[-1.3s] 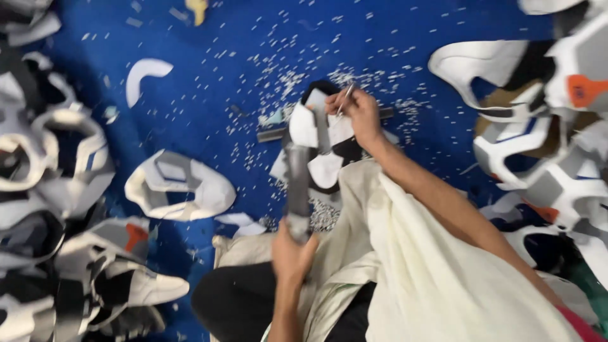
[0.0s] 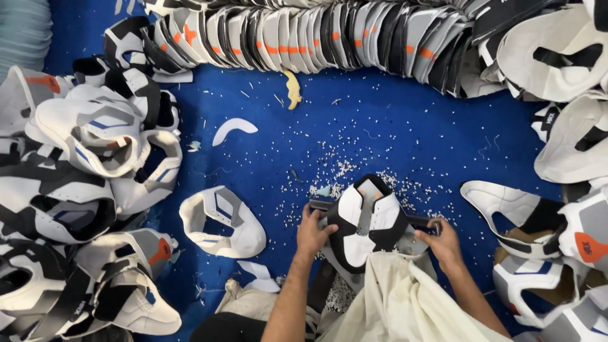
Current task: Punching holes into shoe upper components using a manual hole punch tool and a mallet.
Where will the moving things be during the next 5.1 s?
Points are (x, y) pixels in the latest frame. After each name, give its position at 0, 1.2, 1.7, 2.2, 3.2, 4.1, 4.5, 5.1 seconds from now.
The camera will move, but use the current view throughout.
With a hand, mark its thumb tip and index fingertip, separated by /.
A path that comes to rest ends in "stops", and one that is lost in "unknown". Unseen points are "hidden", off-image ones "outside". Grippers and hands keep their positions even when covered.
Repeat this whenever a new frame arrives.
flat metal bar mallet with taped handle: (321, 283) (321, 283) (321, 283) (321, 283) (320, 292) (323, 277) (310, 266) (318, 251)
thin metal hole punch: (438, 227) (410, 223) (386, 248) (386, 253) (353, 216) (349, 229) (355, 210) (360, 200)
left hand: (336, 229)/(323, 216) (340, 314)/(335, 309) unknown
right hand: (415, 234)/(425, 227) (405, 222)/(397, 220) (382, 252)/(375, 255) (382, 256)/(376, 260) (349, 221)/(348, 220) (348, 231)/(341, 218) (350, 214)/(347, 216) (354, 206)/(352, 209)

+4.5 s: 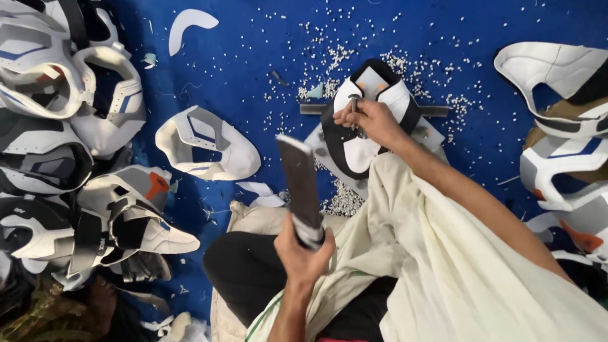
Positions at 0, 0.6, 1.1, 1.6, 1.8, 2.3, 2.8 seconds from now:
flat metal bar mallet with taped handle: (301, 190) (310, 170) (322, 167) (325, 166) (297, 210) (291, 179) (312, 179)
thin metal hole punch: (353, 109) (359, 96) (361, 100) (363, 97) (362, 86) (361, 78) (409, 66)
left hand: (330, 230)/(309, 218) (335, 214)/(313, 203) (337, 208)/(316, 196) (339, 207)/(321, 197) (339, 210)/(309, 192) (331, 214)/(306, 199) (322, 227)/(303, 219)
right hand: (348, 116)/(344, 118) (352, 106)/(350, 109) (353, 106)/(348, 109) (356, 100)/(351, 102) (354, 90)/(352, 93) (356, 78)/(352, 82) (403, 69)/(395, 74)

